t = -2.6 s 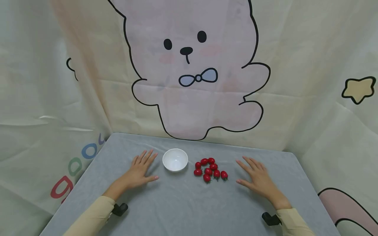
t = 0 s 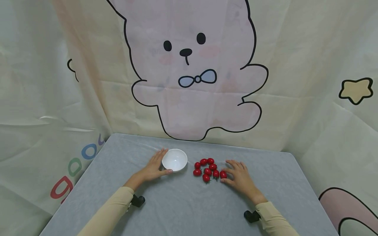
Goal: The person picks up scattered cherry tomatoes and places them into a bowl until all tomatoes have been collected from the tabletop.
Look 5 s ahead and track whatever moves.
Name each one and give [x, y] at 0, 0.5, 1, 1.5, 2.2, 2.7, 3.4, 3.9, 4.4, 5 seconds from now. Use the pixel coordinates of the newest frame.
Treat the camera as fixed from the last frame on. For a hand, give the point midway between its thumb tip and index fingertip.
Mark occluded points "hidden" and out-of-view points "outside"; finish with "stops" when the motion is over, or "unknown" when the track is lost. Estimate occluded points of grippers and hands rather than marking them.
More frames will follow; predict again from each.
red cherry tomato: [223, 174] [224, 172] [223, 168] [220, 166] [212, 161] [204, 158] [194, 157] [189, 156] [185, 157] [185, 158]
right hand: [224, 177] [225, 175] [223, 171] [222, 168] [213, 164] [205, 161] [195, 160] [190, 159] [186, 159] [185, 161]

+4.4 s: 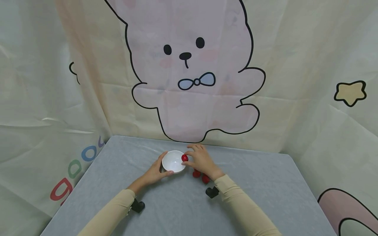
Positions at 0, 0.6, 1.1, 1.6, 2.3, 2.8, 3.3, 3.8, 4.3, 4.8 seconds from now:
red cherry tomato: [185, 158] [184, 159] [183, 160] [171, 167] stops
right hand: [186, 161] [185, 162] [184, 163] [183, 162] [185, 161] [192, 156] [205, 152] [213, 158] [214, 163] [212, 162]

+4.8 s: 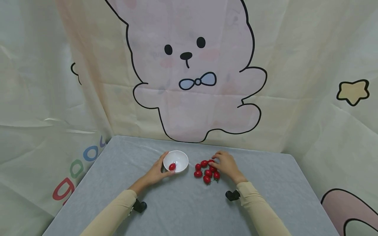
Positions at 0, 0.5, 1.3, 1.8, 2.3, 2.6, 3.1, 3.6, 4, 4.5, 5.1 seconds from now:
red cherry tomato: [211, 162] [211, 162] [211, 161] [211, 161] [212, 158] [211, 155] [206, 153] [197, 153] [192, 154] [186, 156] [179, 164]
right hand: [213, 162] [213, 162] [212, 164] [212, 164] [213, 161] [212, 157] [208, 155] [198, 155] [193, 156] [187, 158] [186, 161]

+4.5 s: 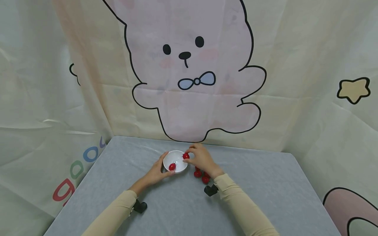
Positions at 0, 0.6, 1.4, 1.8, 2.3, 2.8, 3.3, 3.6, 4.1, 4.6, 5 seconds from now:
red cherry tomato: [186, 156] [179, 164] stops
right hand: [187, 158] [185, 161] [187, 158] [194, 153] [201, 152] [204, 159] [205, 164] [206, 165] [207, 164] stops

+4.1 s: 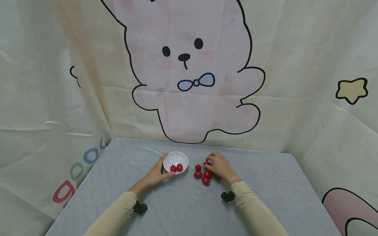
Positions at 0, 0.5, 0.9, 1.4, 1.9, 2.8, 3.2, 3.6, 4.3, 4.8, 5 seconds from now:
red cherry tomato: [207, 165] [207, 164] [207, 164] [207, 162] [205, 159] [195, 153] [189, 153] [185, 156] [184, 158] [176, 163] [176, 163]
right hand: [207, 165] [208, 167] [208, 167] [208, 166] [206, 162] [196, 156] [190, 157] [186, 159] stops

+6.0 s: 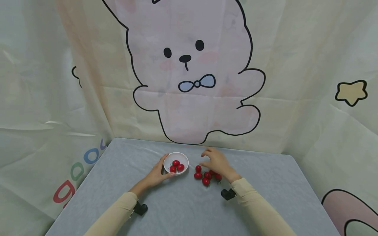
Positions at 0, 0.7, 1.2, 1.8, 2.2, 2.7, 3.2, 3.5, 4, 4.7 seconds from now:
red cherry tomato: [212, 172] [212, 172] [213, 172] [212, 172] [212, 172] [212, 170] [211, 163] [205, 160] [196, 156] [186, 157]
right hand: [203, 161] [216, 172] [215, 174] [215, 175] [215, 175] [215, 173] [213, 166] [208, 162] [198, 158] [188, 159]

